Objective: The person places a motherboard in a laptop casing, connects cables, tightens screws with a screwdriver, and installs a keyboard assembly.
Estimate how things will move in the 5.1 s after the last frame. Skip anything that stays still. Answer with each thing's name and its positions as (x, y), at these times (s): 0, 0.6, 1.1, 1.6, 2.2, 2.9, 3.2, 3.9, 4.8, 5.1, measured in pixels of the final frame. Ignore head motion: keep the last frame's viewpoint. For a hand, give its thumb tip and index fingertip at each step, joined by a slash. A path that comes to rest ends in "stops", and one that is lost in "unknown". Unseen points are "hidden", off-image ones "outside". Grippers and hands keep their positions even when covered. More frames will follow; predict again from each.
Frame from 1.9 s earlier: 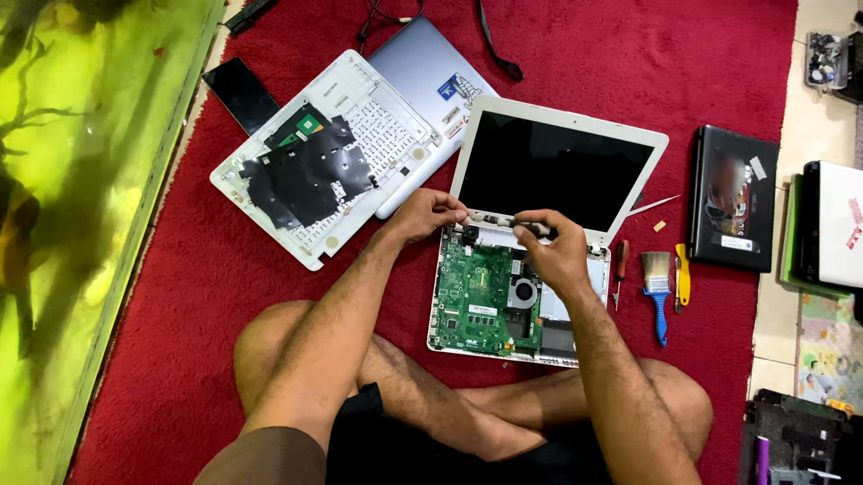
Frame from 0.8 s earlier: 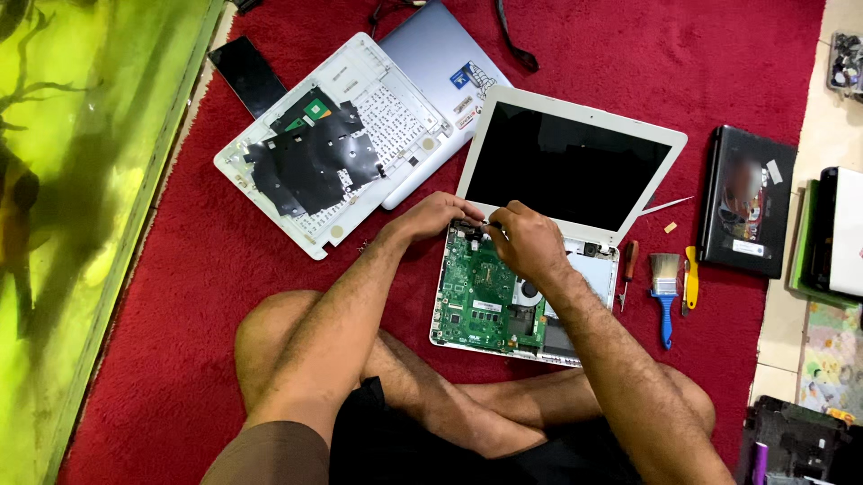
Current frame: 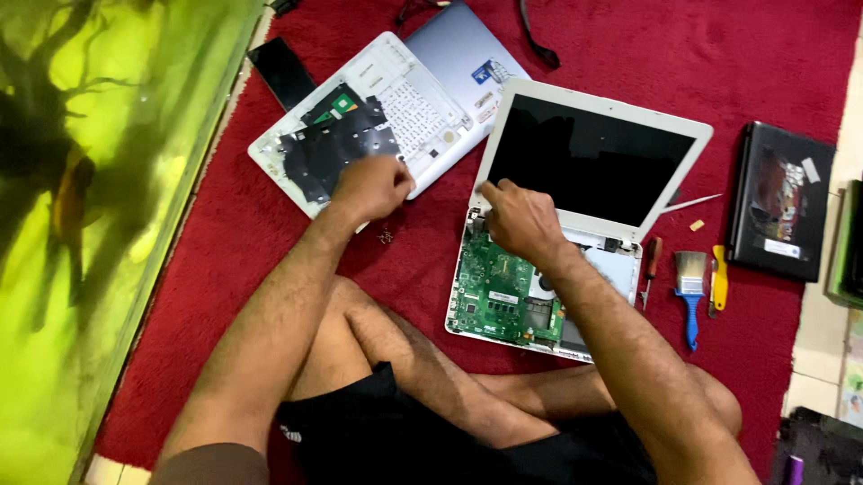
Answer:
black and silver precision screwdriver: (500, 213) (503, 215) hidden hidden (558, 235) (589, 315) (594, 311) (590, 308) (599, 294) (596, 295)
left hand: (412, 186)/(411, 189) (400, 223)/(396, 224) (418, 218)/(405, 224) (448, 207)/(444, 208) (477, 244)/(478, 251) (523, 307)/(522, 299) (524, 298)/(525, 292) (521, 295)/(515, 299) (521, 289)/(521, 281) (521, 289)/(521, 285)
right hand: (490, 215)/(484, 197) (499, 222)/(491, 184) (492, 212)/(495, 203) (493, 216)/(494, 205) (542, 236)/(547, 228) (577, 312)/(579, 302) (579, 306)/(582, 295) (570, 307)/(574, 297) (587, 292)/(606, 280) (582, 292)/(598, 282)

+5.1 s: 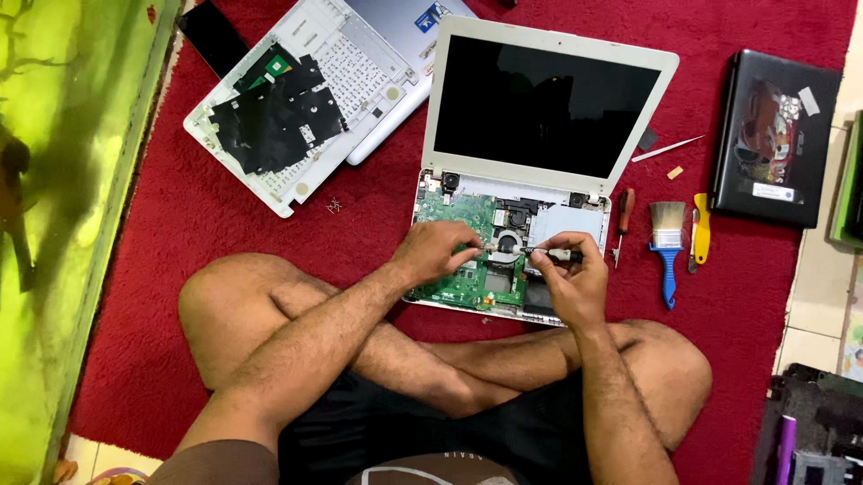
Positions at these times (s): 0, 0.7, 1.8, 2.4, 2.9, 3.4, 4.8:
black and silver precision screwdriver: (553, 253) (554, 249) (549, 249) (550, 230) (546, 229) (523, 215) (536, 216)
left hand: (477, 253)/(477, 249) (475, 252)/(476, 250) (485, 250)/(489, 223) (475, 238)/(507, 204) (478, 236)/(506, 207) (478, 238)/(504, 211) (365, 196)/(356, 195)
right hand: (537, 252)/(555, 239) (540, 245)/(557, 236) (535, 247)/(551, 235) (539, 231)/(546, 223) (538, 231)/(540, 223) (526, 225)/(523, 211) (530, 223)/(523, 184)

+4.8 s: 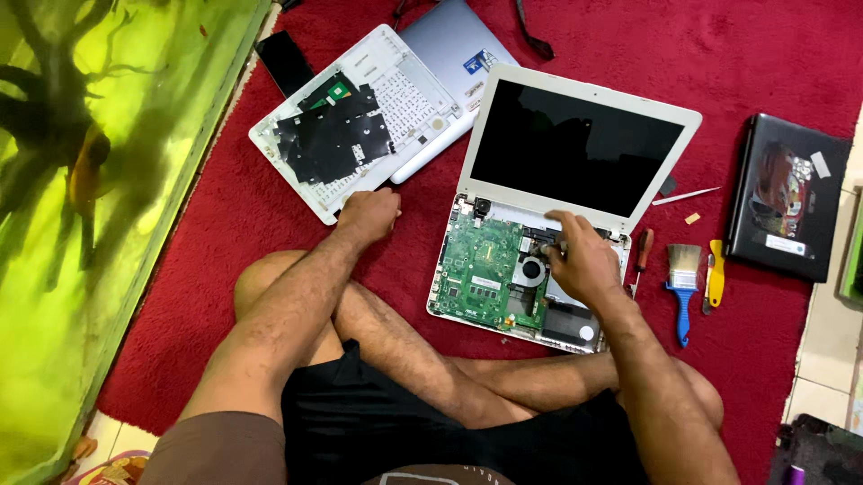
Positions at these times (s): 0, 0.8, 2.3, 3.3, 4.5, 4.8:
black and silver precision screwdriver: (557, 245) (544, 239) (591, 292) (556, 267) (556, 252) (566, 261)
left hand: (398, 212)/(389, 211) (449, 214)/(438, 224) (535, 281)/(538, 278) (542, 277)/(544, 267) (450, 196)/(453, 191) (384, 213)/(387, 208)
right hand: (551, 251)/(547, 214) (543, 245)/(542, 233) (590, 288)/(595, 282) (563, 265)/(565, 267) (555, 257)/(558, 248) (560, 262)/(560, 245)

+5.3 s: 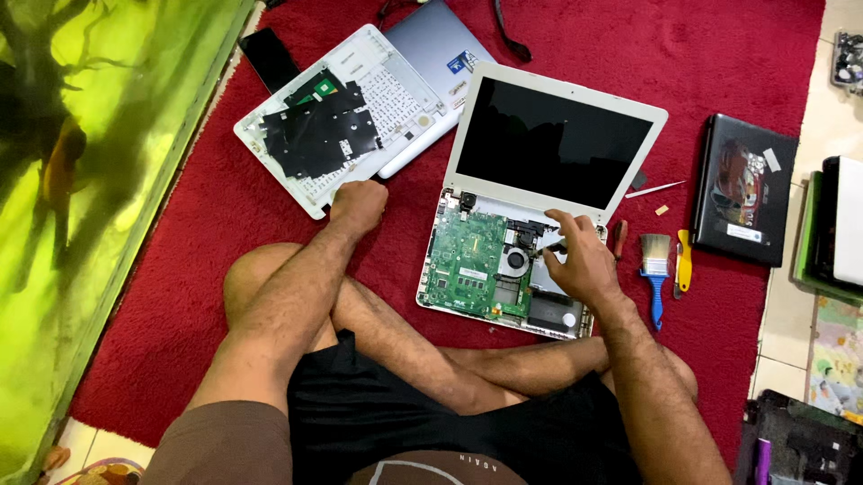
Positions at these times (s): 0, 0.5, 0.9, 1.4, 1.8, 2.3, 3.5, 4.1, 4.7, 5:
black and silver precision screwdriver: (552, 247) (552, 252) (549, 254) (549, 255) (553, 256) (572, 255) (558, 283) (543, 283) (525, 281) (522, 283)
left hand: (378, 209)/(373, 207) (384, 197)/(372, 201) (422, 236)/(420, 231) (482, 272)/(478, 282) (483, 286)/(479, 287) (490, 289)/(489, 283) (494, 286)/(493, 283) (489, 287)/(497, 277) stops
right hand: (545, 255)/(547, 215) (549, 254)/(546, 220) (547, 259)/(546, 218) (550, 253)/(550, 228) (546, 261)/(551, 222) (559, 254)/(576, 247) (546, 281)/(574, 268) (534, 276)/(548, 277) (520, 280)/(525, 283) (508, 281)/(518, 278)

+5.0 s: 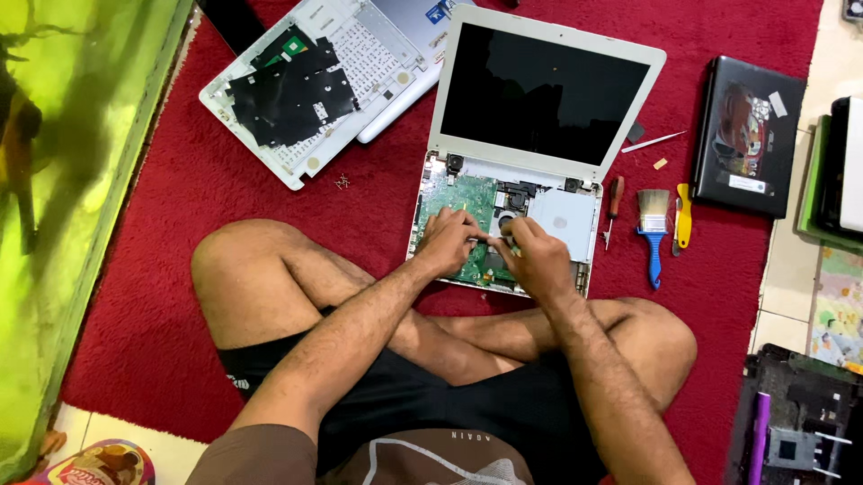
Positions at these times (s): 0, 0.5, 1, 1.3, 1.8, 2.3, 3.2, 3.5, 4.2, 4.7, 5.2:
black and silver precision screwdriver: (508, 240) (500, 230) (505, 223) (508, 221) (510, 222) (507, 224) (502, 226) (497, 226) (508, 222) (545, 257) (543, 262)
left hand: (474, 246)/(482, 245) (439, 184)/(450, 177) (362, 171)/(367, 164) (369, 176)/(370, 175) (369, 164)/(362, 170) (379, 165)/(378, 170) (431, 179)/(429, 189) (469, 212)/(463, 223) (472, 261)/(468, 263) (483, 268)/(484, 262) (482, 264)/(483, 262)
right hand: (495, 239)/(505, 234) (493, 228)/(498, 216) (500, 233)/(496, 203) (505, 233)/(497, 194) (504, 230)/(503, 214) (507, 235)/(503, 216) (500, 239)/(494, 215) (498, 235)/(496, 219) (497, 232)/(508, 187) (538, 257)/(557, 246) (536, 261)/(557, 251)

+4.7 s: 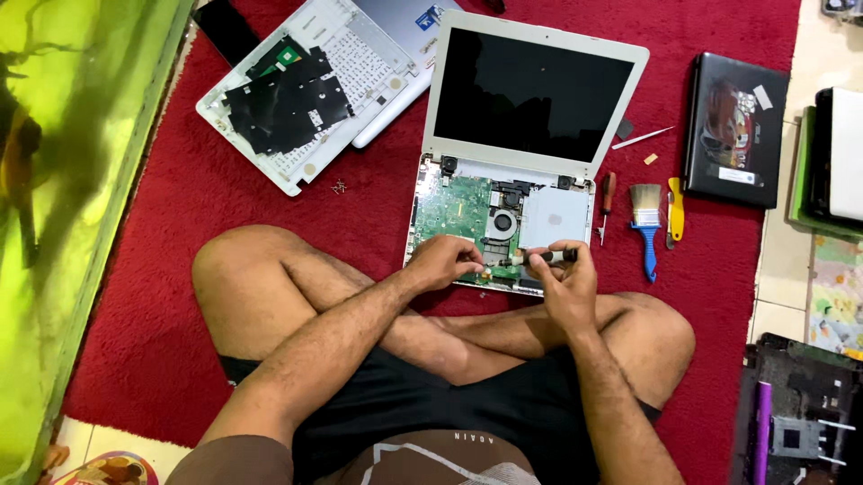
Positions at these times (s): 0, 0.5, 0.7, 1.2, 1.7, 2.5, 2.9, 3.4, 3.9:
black and silver precision screwdriver: (542, 257) (540, 262) (545, 263) (536, 269) (516, 278) (492, 277) (486, 273) (487, 272) (492, 275)
left hand: (481, 270)/(482, 265) (480, 266)/(481, 264) (482, 264)/(482, 262) (477, 285)/(492, 250) (457, 283)/(488, 277) (462, 277)/(475, 273) (401, 183)/(405, 186) (362, 186)/(363, 184) (413, 182)/(404, 190)
right hand: (535, 257)/(554, 246) (533, 261)/(554, 251) (538, 264)/(557, 253) (520, 269)/(537, 260) (507, 279)/(515, 271) (494, 284)/(489, 275) (487, 280)/(487, 274) (488, 283)/(482, 266) (492, 287)/(480, 261)

